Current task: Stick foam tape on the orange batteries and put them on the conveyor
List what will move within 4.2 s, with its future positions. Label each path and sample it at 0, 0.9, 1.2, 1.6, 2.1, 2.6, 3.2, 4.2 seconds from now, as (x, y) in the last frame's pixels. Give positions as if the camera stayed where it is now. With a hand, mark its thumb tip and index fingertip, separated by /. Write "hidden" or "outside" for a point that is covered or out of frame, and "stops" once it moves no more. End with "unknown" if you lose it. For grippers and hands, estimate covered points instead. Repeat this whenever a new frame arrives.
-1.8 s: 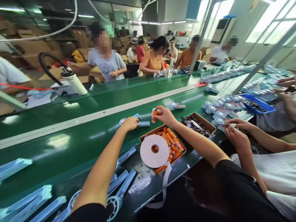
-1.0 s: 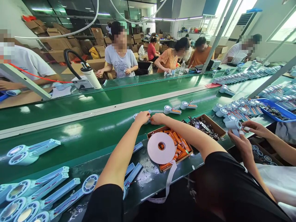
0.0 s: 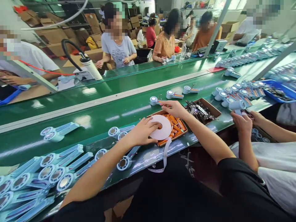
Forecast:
white foam tape roll: (160, 127) (134, 140) (144, 141) (145, 140) (149, 137) (151, 136) (160, 134) (160, 132)
orange battery: (161, 102) (176, 96) stops
orange battery: hidden (176, 129) (176, 125) (171, 121) (172, 126) (174, 134) (188, 127) (174, 103)
light blue fan housing: (157, 101) (171, 95) stops
light blue fan housing: (119, 130) (119, 130) (119, 130) (119, 130) (119, 130) (119, 130) (119, 130) (129, 111)
left hand: (156, 140)/(161, 127) (141, 154)/(136, 142) (148, 155)/(146, 143) (149, 154)/(146, 143) (156, 149)/(151, 139) (156, 147)/(154, 139) (166, 146)/(164, 135) (127, 116)/(133, 113)
right hand: (162, 106)/(159, 105) (175, 128)/(178, 126) (176, 127)/(176, 129) (177, 116)/(177, 117) (174, 121)/(173, 121) (172, 132)/(171, 125) (184, 127)/(188, 117) (179, 108)/(185, 100)

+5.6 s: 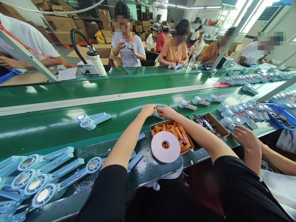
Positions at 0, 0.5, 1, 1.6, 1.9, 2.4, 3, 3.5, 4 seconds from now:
white foam tape roll: (166, 147) (166, 147) (158, 142) (141, 139) (144, 144) (147, 146) (150, 149) (152, 146) (150, 144)
orange battery: (160, 112) (167, 116) (182, 124) stops
orange battery: hidden hidden hidden (166, 129) (168, 131) (175, 141) (173, 146) (178, 142) (174, 145)
light blue fan housing: (155, 113) (157, 111) (178, 122) stops
left hand: (158, 111)/(155, 110) (158, 108)/(158, 105) (157, 159)/(161, 146) (142, 155)/(143, 145) (143, 159)/(146, 148) (142, 161)/(152, 150) (143, 163)/(155, 152) (143, 161)/(158, 152) (143, 160)/(158, 151)
right hand: (160, 116)/(158, 113) (158, 111)/(159, 107) (178, 164)/(176, 162) (166, 132)/(161, 129) (169, 129)/(164, 126) (175, 147)/(168, 134) (173, 149)/(168, 134) (179, 138)/(176, 133) (173, 151)/(167, 140)

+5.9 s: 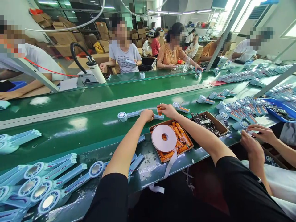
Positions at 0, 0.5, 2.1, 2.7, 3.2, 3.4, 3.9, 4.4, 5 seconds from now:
white foam tape roll: (164, 138) (164, 138) (124, 144) (140, 147) (148, 146) (149, 146) (159, 153) (166, 145) (164, 143)
orange battery: (160, 110) hidden (179, 121) stops
orange battery: hidden hidden hidden (170, 127) (173, 141) (171, 144) (182, 141) (206, 144) (208, 151)
light blue fan housing: hidden (156, 116) (180, 105) stops
light blue fan housing: (128, 115) (128, 115) (128, 115) (128, 115) (128, 115) (128, 115) (128, 115) (128, 115) (157, 111)
right hand: (159, 111)/(157, 109) (161, 117)/(158, 115) (157, 189)/(160, 188) (170, 128)/(165, 125) (172, 145)/(168, 137) (170, 149)/(166, 136) (181, 143)/(183, 131) (209, 144)/(214, 136) (212, 144)/(207, 140)

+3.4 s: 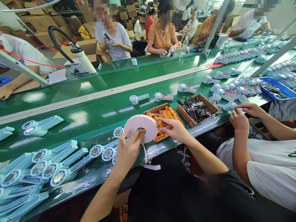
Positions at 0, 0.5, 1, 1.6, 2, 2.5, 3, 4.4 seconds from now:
white foam tape roll: (141, 129) (151, 134) (157, 127) (155, 126) stops
orange battery: (161, 125) (171, 121) (194, 122) (203, 124) (168, 108) (156, 89) (153, 94) (158, 96)
light blue fan housing: (138, 99) (138, 99) (138, 99) (148, 96) (148, 96) (148, 96) (149, 95) (155, 96)
left hand: (136, 140)/(144, 131) (165, 148)/(156, 137) (162, 128)/(160, 122) (144, 102)/(146, 101) (146, 101)/(147, 100) (149, 101)/(149, 100) (149, 99)/(151, 100) (157, 92)/(158, 92)
right hand: (159, 129)/(156, 118) (169, 122)/(172, 113) (194, 121)/(199, 114) (197, 121)/(194, 119) (173, 111)/(175, 112) (160, 90)/(160, 91) (156, 95)/(154, 94) (160, 96)/(158, 96)

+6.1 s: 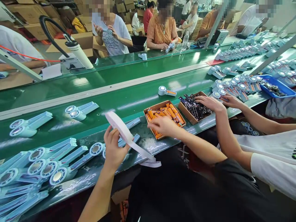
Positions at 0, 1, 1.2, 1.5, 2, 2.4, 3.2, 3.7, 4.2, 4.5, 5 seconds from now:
white foam tape roll: hidden (140, 131) (140, 128) (143, 131) (159, 124) stops
orange battery: (153, 128) (159, 126) (159, 124) (168, 116) (190, 104) (205, 123) (146, 91) (147, 96) (149, 98) (150, 97) (158, 97)
light blue fan housing: (83, 113) (83, 113) (83, 113) (83, 113) (83, 113) (96, 106) (138, 98) (140, 97) (144, 98) (145, 98) (148, 96)
right hand: (148, 133)/(151, 133) (158, 130)/(154, 120) (159, 126)/(156, 116) (166, 118)/(171, 108) (193, 106)/(199, 98) (205, 125)/(211, 119) (146, 95)/(145, 91) (149, 100)/(146, 97) (149, 100)/(147, 97) (152, 100)/(148, 99) (157, 96)/(155, 95)

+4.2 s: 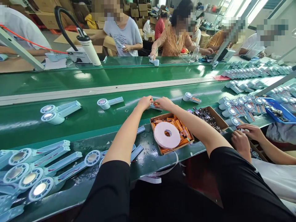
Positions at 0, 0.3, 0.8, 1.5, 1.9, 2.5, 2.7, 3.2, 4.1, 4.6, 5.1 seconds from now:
white foam tape roll: (167, 134) (167, 134) (167, 134) (133, 130) (144, 138) (149, 143) (149, 140) (162, 138) stops
orange battery: (156, 104) (158, 103) (181, 103) stops
orange battery: hidden hidden hidden hidden (168, 124) (170, 137) (174, 135) (210, 121) (149, 102) hidden hidden
light blue fan housing: (153, 105) (154, 104) (159, 104) (180, 113) stops
light blue fan housing: (109, 103) (109, 103) (109, 103) (109, 103) (109, 103) (109, 103) (109, 103) (109, 103) (143, 104) (147, 105) (152, 106)
left hand: (152, 100)/(152, 101) (154, 100)/(154, 100) (161, 104)/(163, 99) (139, 147)/(138, 134) (144, 153)/(148, 143) (140, 158)/(156, 147) (148, 155)/(156, 143) (164, 158)/(167, 142) (144, 100)/(143, 101) (147, 100)/(147, 100) (152, 147)/(165, 141)
right hand: (157, 106)/(155, 103) (159, 106)/(155, 105) (168, 105)/(165, 103) (165, 171)/(163, 172) (168, 127)/(164, 122) (172, 144)/(167, 135) (173, 139)/(172, 127) (214, 124)/(219, 113) (149, 103)/(147, 100) (148, 108)/(148, 103) (153, 102)/(153, 96)

